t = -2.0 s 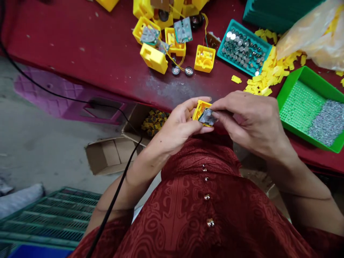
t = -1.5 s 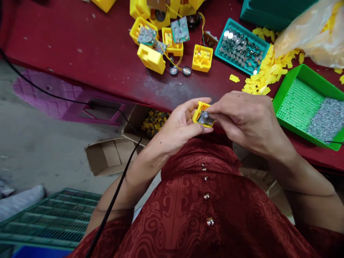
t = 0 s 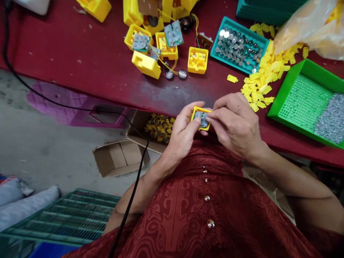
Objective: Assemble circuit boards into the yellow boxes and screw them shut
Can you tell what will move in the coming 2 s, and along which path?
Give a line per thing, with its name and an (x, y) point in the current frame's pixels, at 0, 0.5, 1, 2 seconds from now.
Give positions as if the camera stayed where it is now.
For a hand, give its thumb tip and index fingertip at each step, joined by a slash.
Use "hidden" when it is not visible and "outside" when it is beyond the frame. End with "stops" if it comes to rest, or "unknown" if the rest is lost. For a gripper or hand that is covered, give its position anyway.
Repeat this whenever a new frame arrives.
yellow plastic box: (201, 118) (216, 112) (240, 112) (255, 112)
circuit board with grey pad: (201, 119) (215, 112) (240, 112) (255, 112)
grey electric screwdriver: (340, 148) (340, 148) hidden outside
left hand: (205, 117)/(204, 105) (220, 110)/(220, 101) (250, 113)/(244, 102) (266, 112)/(258, 104)

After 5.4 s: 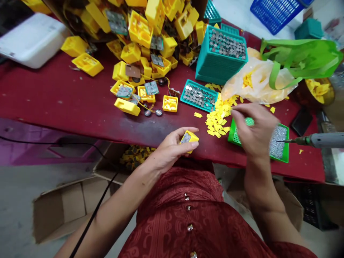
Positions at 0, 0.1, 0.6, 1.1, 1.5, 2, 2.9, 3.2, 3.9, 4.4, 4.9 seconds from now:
yellow plastic box: (189, 140) (188, 140) (183, 132) (181, 130) (177, 131) (179, 133) (181, 147) (181, 146) (184, 134) (183, 131) (183, 130)
silver button cell battery: hidden hidden hidden (187, 125) (178, 128) (179, 130) hidden hidden (183, 130) (181, 127) hidden
left hand: (203, 145)/(198, 132) (202, 142)/(198, 131) (186, 125)/(188, 123) (178, 123)/(183, 120) (177, 127)/(181, 120) (180, 126)/(183, 123) (184, 132)/(194, 139) (185, 134)/(190, 140) (182, 128)/(189, 125) (182, 124)/(186, 121) (184, 127)/(187, 120)
right hand: (229, 109)/(225, 113) (216, 109)/(212, 112) (216, 111)/(214, 107) (185, 118)/(188, 122) (179, 126)/(177, 128) (182, 129)/(180, 128) (178, 148)/(178, 148) (183, 139)/(179, 143) (211, 105)/(207, 107) (190, 120)/(191, 121) (184, 128)/(187, 131)

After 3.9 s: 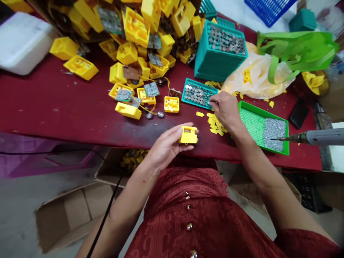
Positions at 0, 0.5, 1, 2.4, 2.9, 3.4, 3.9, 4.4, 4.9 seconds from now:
yellow plastic box: (188, 135) (187, 131) (187, 130) (199, 135) (191, 135) (181, 131) (187, 129) (193, 132) (194, 135)
small yellow battery cover: (200, 114) (200, 114) (200, 114) (200, 114) (200, 114) (199, 111) (198, 125) (196, 131) (195, 132)
silver button cell battery: (187, 130) (185, 128) hidden (196, 132) (188, 132) (176, 127) (184, 127) hidden hidden
silver button cell battery: hidden (193, 123) (188, 128) (199, 132) (191, 132) (180, 127) (187, 126) hidden hidden
left hand: (186, 128)/(192, 125) (185, 125)/(188, 121) (188, 127)/(189, 120) (205, 135)/(203, 128) (197, 136)/(196, 128) (184, 129)/(182, 121) (193, 130)/(187, 117) (197, 137)/(194, 121) (198, 131)/(195, 126)
right hand: (211, 102)/(207, 105) (194, 120)/(195, 121) (188, 129)/(191, 131) (210, 134)/(205, 136) (199, 130)/(199, 135) (201, 113)/(199, 118) (199, 125)/(198, 123) (197, 131)/(197, 131) (198, 132)/(202, 130)

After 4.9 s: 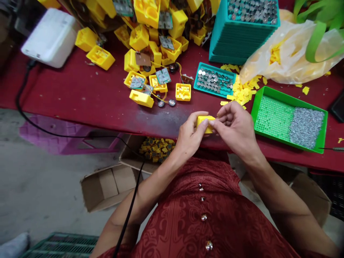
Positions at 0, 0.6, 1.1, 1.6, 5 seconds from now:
yellow plastic box: (205, 124) (220, 134) (228, 145) (229, 133) (240, 148)
grey electric screwdriver: (337, 149) (337, 149) (337, 149) outside hidden
small yellow battery cover: (206, 121) (220, 132) (231, 142) (232, 131) (243, 146)
left hand: (210, 120)/(208, 114) (222, 142)/(224, 127) (230, 149)/(235, 135) (241, 138)/(230, 124) (247, 144)/(249, 150)
right hand: (210, 121)/(215, 119) (217, 135)/(219, 130) (249, 147)/(252, 141) outside unknown

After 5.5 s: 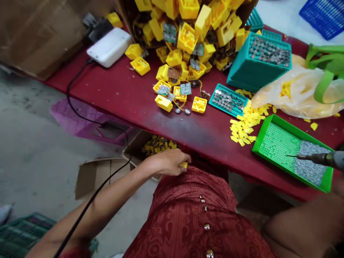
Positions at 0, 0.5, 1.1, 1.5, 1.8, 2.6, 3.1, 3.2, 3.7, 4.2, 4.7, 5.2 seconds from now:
yellow plastic box: (199, 105) (199, 105) (196, 111) (194, 129) (200, 137) (209, 133) (210, 132) (209, 132) (210, 131) (209, 132) (210, 134) (207, 140)
circuit board with wired speaker: (205, 95) (205, 95) (206, 110) (208, 121) (213, 127) (210, 120) (214, 115) (214, 115) (213, 118) (213, 119) (215, 121) (212, 125)
left hand: (185, 169)/(191, 170) (203, 115)/(191, 103) (192, 115)/(193, 106) (193, 134)/(194, 123) (195, 144)/(202, 129) (205, 129)/(209, 129) (214, 136)/(215, 124) (214, 137)/(214, 124) (216, 135)/(213, 122) (214, 136)/(212, 124) (212, 133)/(214, 126) (220, 143)/(214, 131)

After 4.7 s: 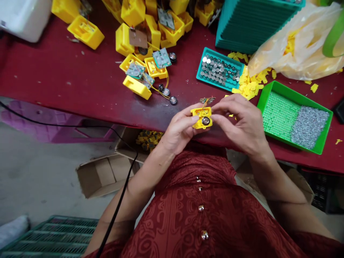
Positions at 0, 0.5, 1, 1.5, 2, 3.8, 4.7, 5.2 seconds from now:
yellow plastic box: (202, 118) (200, 126) (194, 135) (187, 133) (190, 133) (197, 134) (218, 127) (229, 129)
circuit board with wired speaker: (207, 100) (203, 106) (202, 109) (194, 123) (190, 148) (198, 135) (217, 127) (229, 129)
left hand: (205, 117)/(206, 107) (216, 128)/(207, 113) (206, 143)/(204, 124) (196, 128)/(192, 120) (196, 138)/(196, 123) (207, 139)/(204, 121) (223, 128)/(222, 112) (238, 131)/(234, 115)
right hand: (212, 114)/(210, 113) (222, 107)/(218, 103) (207, 116)/(206, 107) (197, 123)/(198, 121) (197, 149)/(190, 152) (201, 134)/(196, 128) unknown

